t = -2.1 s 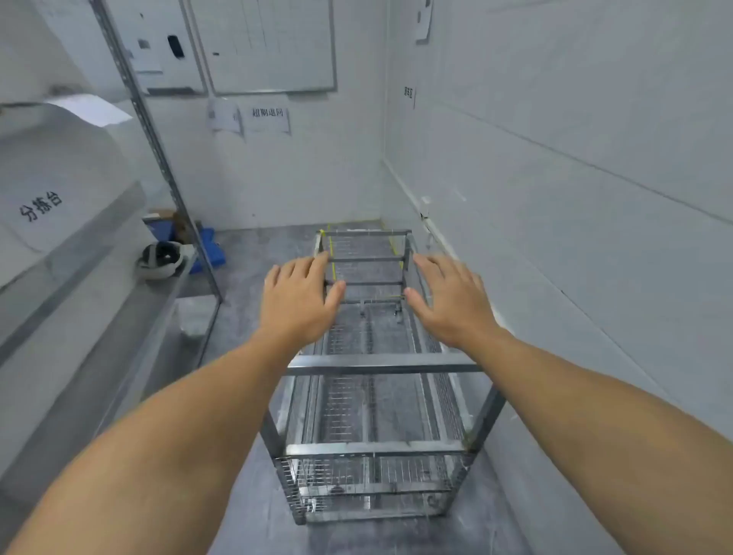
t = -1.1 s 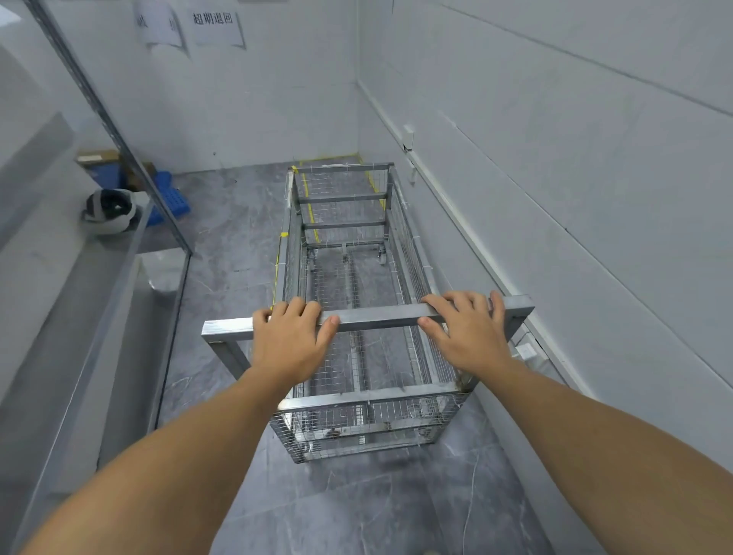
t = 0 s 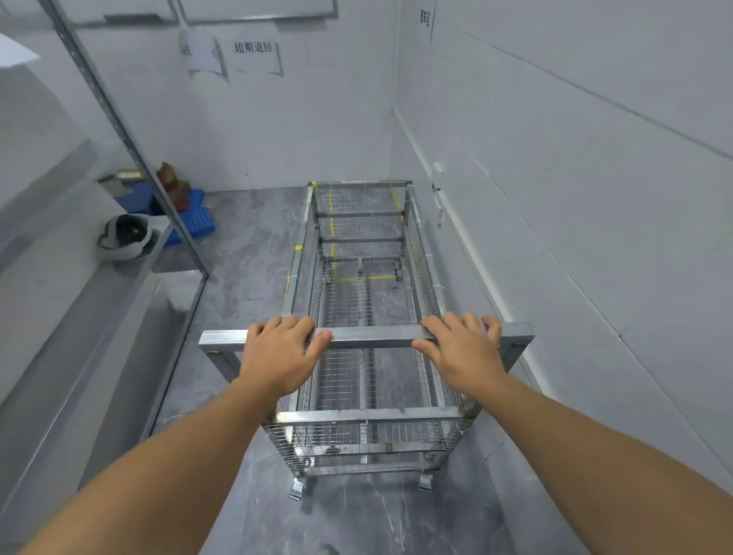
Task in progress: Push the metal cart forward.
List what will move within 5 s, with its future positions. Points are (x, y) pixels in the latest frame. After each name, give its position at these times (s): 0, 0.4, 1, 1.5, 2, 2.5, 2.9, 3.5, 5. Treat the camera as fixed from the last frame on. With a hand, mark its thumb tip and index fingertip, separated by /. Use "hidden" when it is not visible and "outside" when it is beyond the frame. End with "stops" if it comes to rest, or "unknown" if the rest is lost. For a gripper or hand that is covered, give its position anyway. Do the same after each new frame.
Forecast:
metal wire cage cart: (364, 334) (358, 282) (347, 224) (355, 183) (355, 153) (351, 131) (355, 120) (362, 110) (355, 106)
left hand: (324, 329)/(312, 340) (324, 272)/(309, 291) (317, 214)/(305, 232) (330, 175)/(320, 189) (335, 146)/(326, 161) (336, 123)/(327, 138) (337, 115)/(329, 127) (343, 104)/(334, 117) (348, 97)/(339, 114)
right hand: (417, 335)/(424, 330) (401, 282)/(412, 284) (380, 224)/(389, 226) (384, 184)/(391, 187) (381, 153)/(388, 156) (376, 131)/(382, 134) (373, 120)/(379, 123) (378, 109)/(382, 112) (376, 99)/(382, 110)

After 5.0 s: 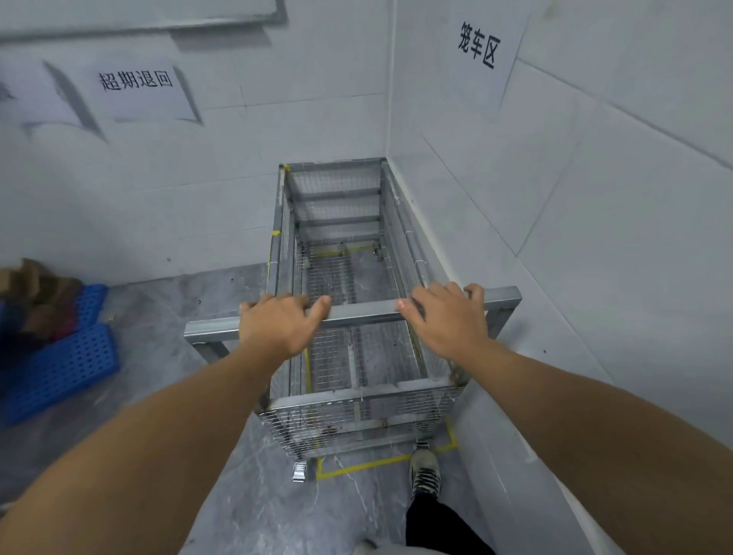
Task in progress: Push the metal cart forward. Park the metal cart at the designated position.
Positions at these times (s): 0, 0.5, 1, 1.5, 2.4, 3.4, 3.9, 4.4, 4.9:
metal wire cage cart: (349, 312) (352, 312) (353, 311) (344, 311) (354, 311) (352, 309) (342, 311) (348, 310) (365, 307)
left hand: (327, 295)/(307, 323) (326, 295)/(308, 318) (329, 297)/(304, 328) (331, 303)/(297, 328) (325, 324)/(289, 324) (324, 325)/(286, 321) (326, 320)/(300, 315) (325, 321)/(310, 306) (343, 319)/(317, 310)
right hand: (403, 298)/(418, 310) (403, 304)/(418, 306) (400, 306)/(423, 307) (399, 306)/(425, 307) (399, 309)/(425, 308) (398, 309)/(424, 308) (397, 309)/(417, 301) (400, 308)/(417, 304) (414, 310)/(430, 305)

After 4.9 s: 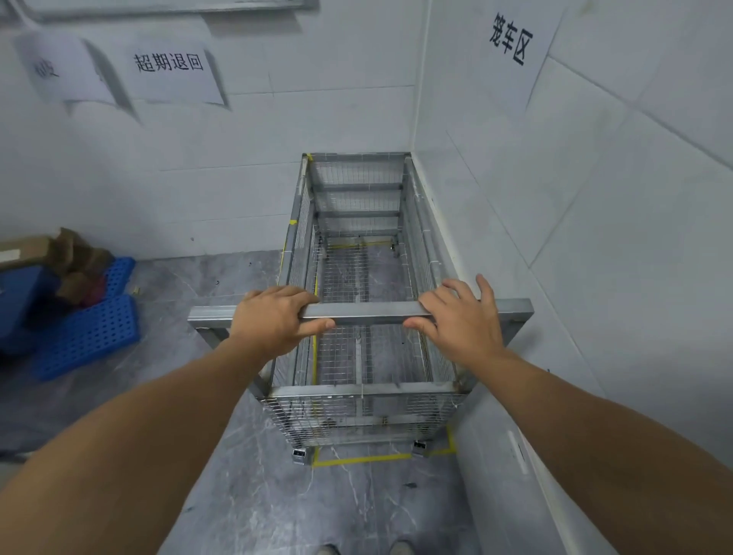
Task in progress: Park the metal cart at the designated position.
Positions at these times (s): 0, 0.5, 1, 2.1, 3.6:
metal wire cage cart: (361, 308) (392, 300) (399, 301) (399, 298) (368, 391)
left hand: (334, 319)/(313, 307) (397, 310)/(357, 310) (381, 312)/(348, 306) (381, 306)/(359, 276) (296, 287)/(263, 226)
right hand: (408, 316)/(427, 312) (459, 298)/(474, 299) (457, 301)/(469, 297) (454, 298)/(462, 289) (384, 270)/(402, 220)

